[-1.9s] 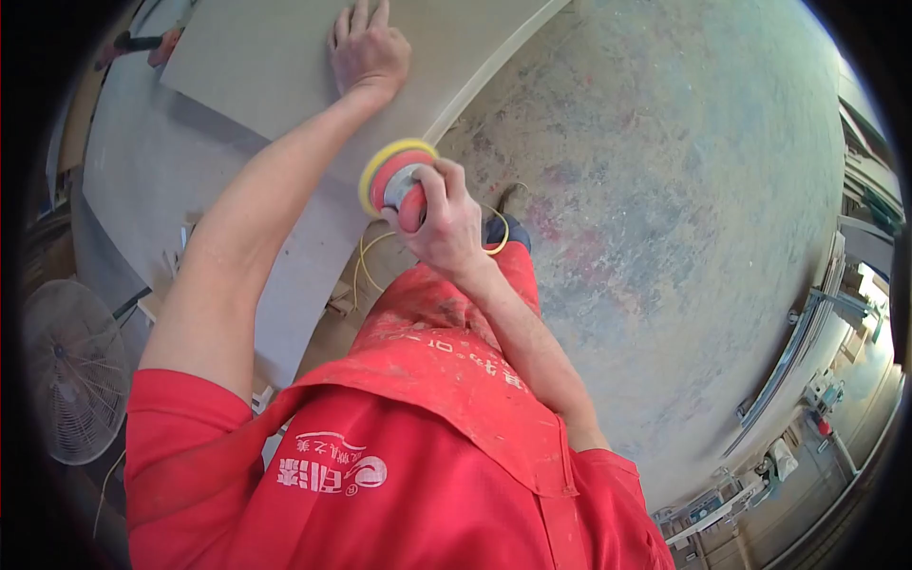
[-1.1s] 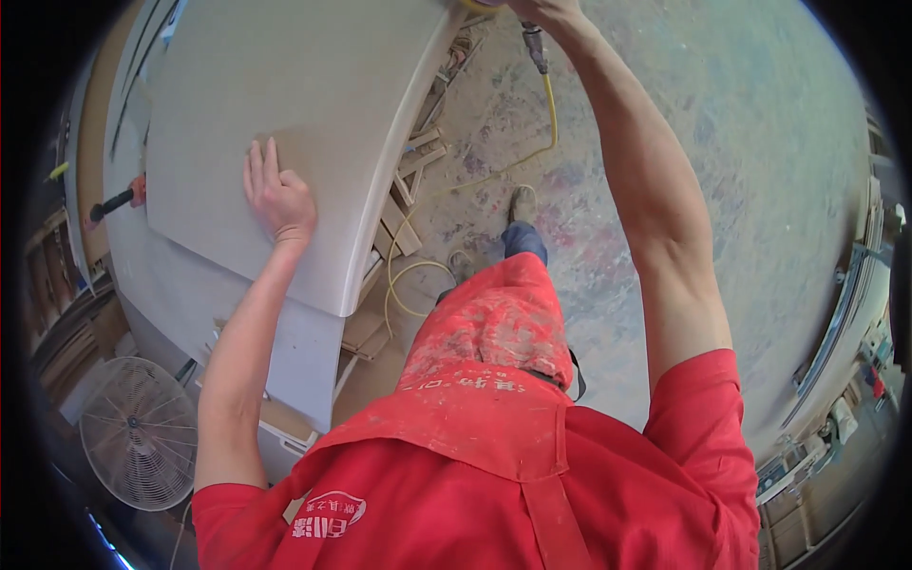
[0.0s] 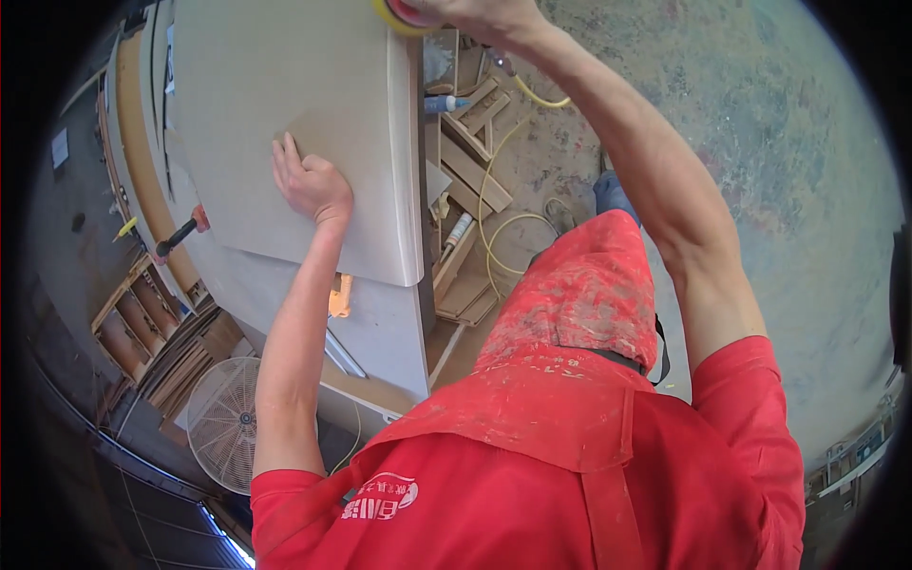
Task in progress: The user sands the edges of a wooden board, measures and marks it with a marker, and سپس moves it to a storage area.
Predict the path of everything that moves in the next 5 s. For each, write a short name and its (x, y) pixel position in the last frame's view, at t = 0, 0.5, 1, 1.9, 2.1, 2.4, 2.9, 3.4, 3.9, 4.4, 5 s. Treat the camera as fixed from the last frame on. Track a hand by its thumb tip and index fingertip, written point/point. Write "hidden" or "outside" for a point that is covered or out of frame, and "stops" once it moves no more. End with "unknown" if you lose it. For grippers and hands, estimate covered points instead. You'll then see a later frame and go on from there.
red and yellow orbital sander: (408, 13) (426, 217) (424, 229) (432, 207) (437, 39) (415, 18) (414, 121) (419, 266) (421, 198) (422, 101) (411, 51)
left hand: (303, 160)/(288, 134) (311, 63)/(305, 37) (313, 54)/(310, 29) (313, 71)/(305, 43) (317, 69)/(310, 38) (314, 67)/(307, 38) (322, 54)/(310, 31) (324, 55)/(309, 34) (331, 46)/(314, 24) (333, 73)/(320, 41) (314, 65)/(308, 24)
right hand: outside (431, 251)/(444, 202) (426, 258)/(444, 212) (432, 232)/(453, 186) (438, 55)/(469, 7) (425, 5)/outside (431, 133)/(439, 92) (436, 275)/(426, 245) (430, 211)/(435, 170) (429, 123)/(448, 72) (412, 85)/(437, 23)

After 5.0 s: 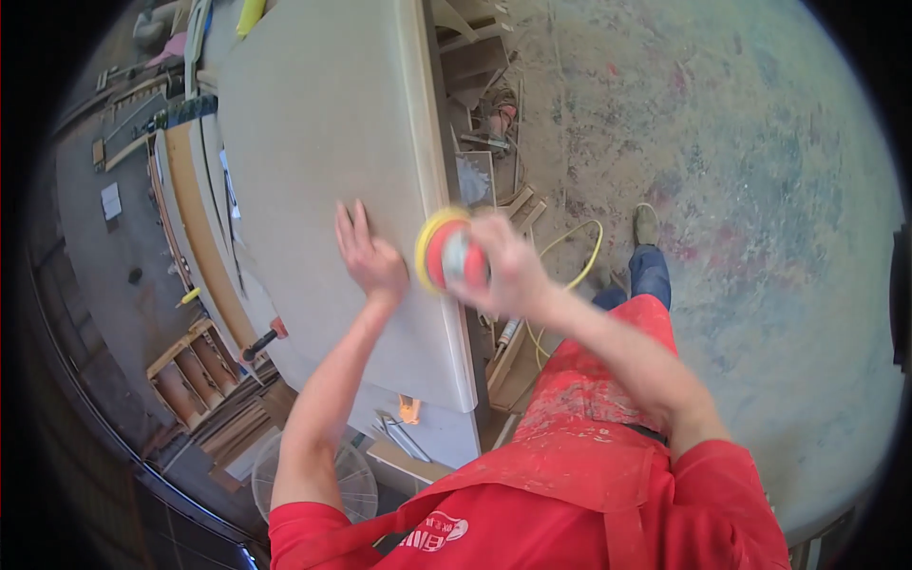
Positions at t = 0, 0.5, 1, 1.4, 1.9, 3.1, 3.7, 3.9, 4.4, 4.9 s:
red and yellow orbital sander: (452, 255) (440, 93) (461, 186) (468, 280) (448, 220) (439, 36) (439, 21) (447, 192) (427, 36) (436, 85)
left hand: (372, 238)/(359, 200) (357, 152)/(353, 117) (357, 150)/(352, 117) unknown
right hand: (456, 282)/(468, 229) (446, 118)/(473, 86) (465, 181)/(490, 158) (469, 277)/(492, 247) (454, 235)/(473, 191) (447, 44)/(466, 4) (441, 28)/(471, 3) (458, 225)/(467, 170) (413, 27)/outside (436, 88)/(438, 45)

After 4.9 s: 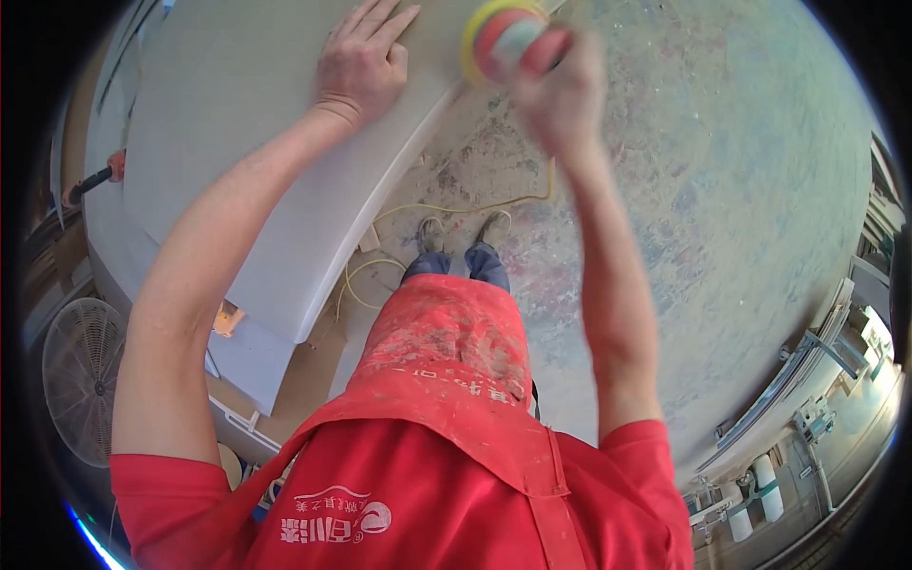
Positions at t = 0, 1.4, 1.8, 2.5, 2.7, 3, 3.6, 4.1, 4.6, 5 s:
red and yellow orbital sander: (513, 44) (558, 13) (566, 11) (455, 120) (569, 29) (617, 1) outside (431, 144) outside outside
right hand: (510, 45)/(555, 25) (501, 39)/(532, 12) (510, 46)/(549, 16) (413, 168)/(461, 119) (495, 53)/(552, 34) (529, 11)/(587, 5) outside (418, 182)/(459, 136) outside outside

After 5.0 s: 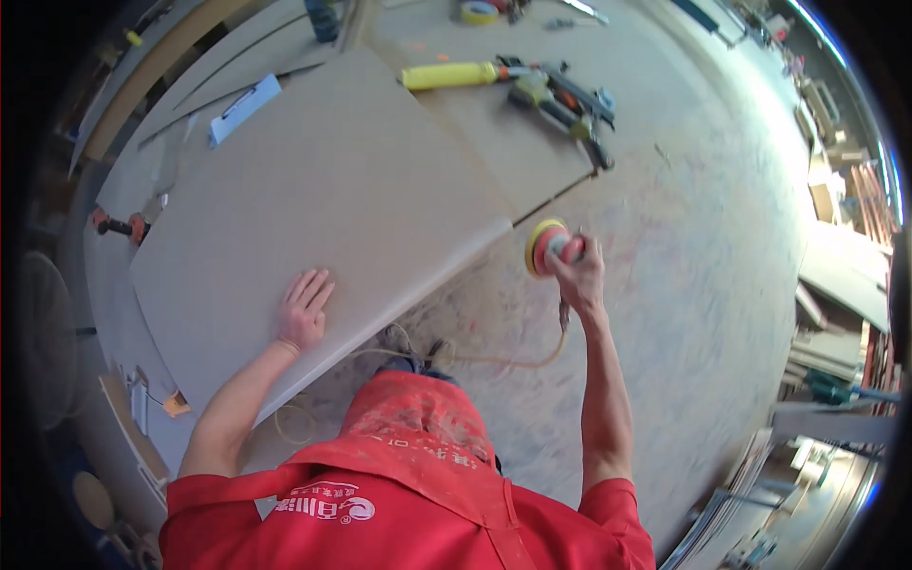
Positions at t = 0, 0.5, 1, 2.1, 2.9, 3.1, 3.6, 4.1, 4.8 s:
red and yellow orbital sander: (551, 249) (632, 204) (659, 125) (627, 79) stops
large wooden board: (299, 221) (299, 221) (299, 221) (299, 221) (276, 235) (281, 239) (214, 159) (239, 112) (347, 270)
left hand: (319, 308)/(332, 282) (381, 340)/(388, 313) (388, 342)/(366, 309) (336, 385)/(329, 377) (178, 354)/(183, 357) (173, 356)/(175, 356) (98, 401)/(99, 392) (93, 366)/(94, 353) (231, 482)/(223, 467)
right hand: (552, 253)/(576, 237) (634, 202)/(649, 196) (654, 115)/(665, 113) (489, 139)/(489, 139) (458, 116)/(468, 131) (457, 118)/(467, 134) outside/(464, 7) (539, 20)/(530, 16) (493, 82)/(487, 94)

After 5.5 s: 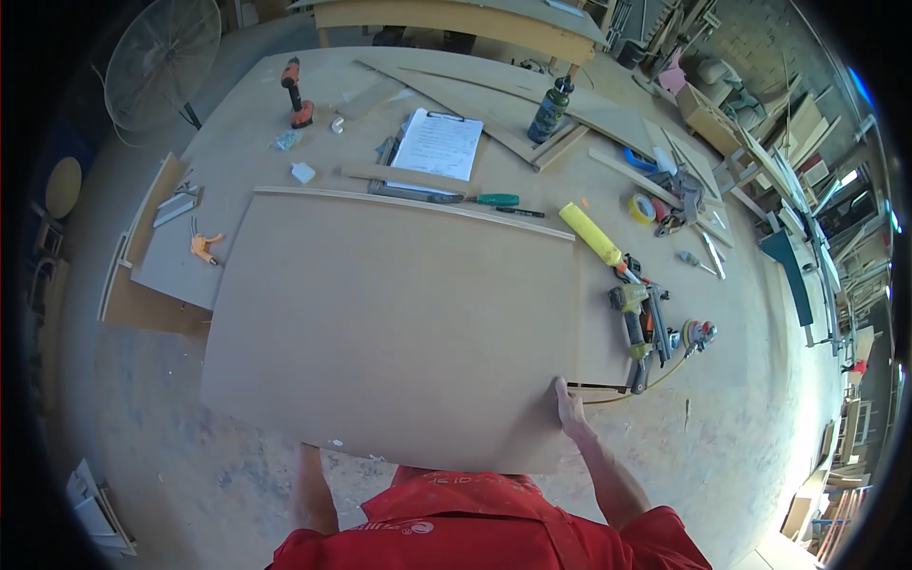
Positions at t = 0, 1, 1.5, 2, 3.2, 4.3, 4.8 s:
black marker: (520, 212) (510, 216) (527, 208) (480, 294) (519, 332) (437, 292) (383, 292)
black marker cap: (504, 209) (493, 213) (509, 202) (464, 279) (494, 343) (327, 329) (325, 340)
left hand: (295, 393)/(301, 380) (379, 337)/(364, 320) unknown
right hand: (558, 379)/(552, 392) (532, 216)/(534, 212) (543, 215)/(544, 210) (501, 311)/(499, 311) (535, 321)/(531, 325) (427, 292)/(417, 295) (381, 291)/(373, 290)

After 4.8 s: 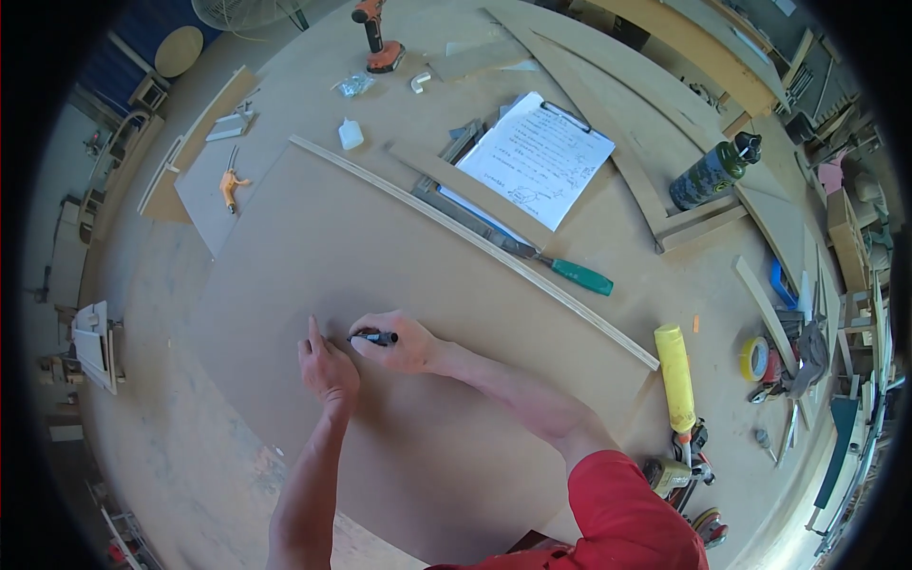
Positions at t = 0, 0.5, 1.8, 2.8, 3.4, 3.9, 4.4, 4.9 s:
black marker: (373, 338) (368, 350) (372, 342) (360, 361) (366, 356) (369, 342) (385, 354) (387, 377)
black marker cap: (309, 345) (308, 347) (285, 326) (273, 326) (272, 327) (270, 327) (283, 331) (275, 323)
left hand: (324, 339)/(313, 317) (311, 343)/(303, 322) (278, 338)/(276, 323) (283, 324)/(275, 310) stops
right hand: (361, 344)/(357, 335) (358, 353)/(355, 341) (351, 348)/(347, 340) (347, 361)/(345, 356) (354, 352)/(354, 351) (358, 340)/(359, 340) (371, 352)/(367, 347) (376, 377)/(365, 371)

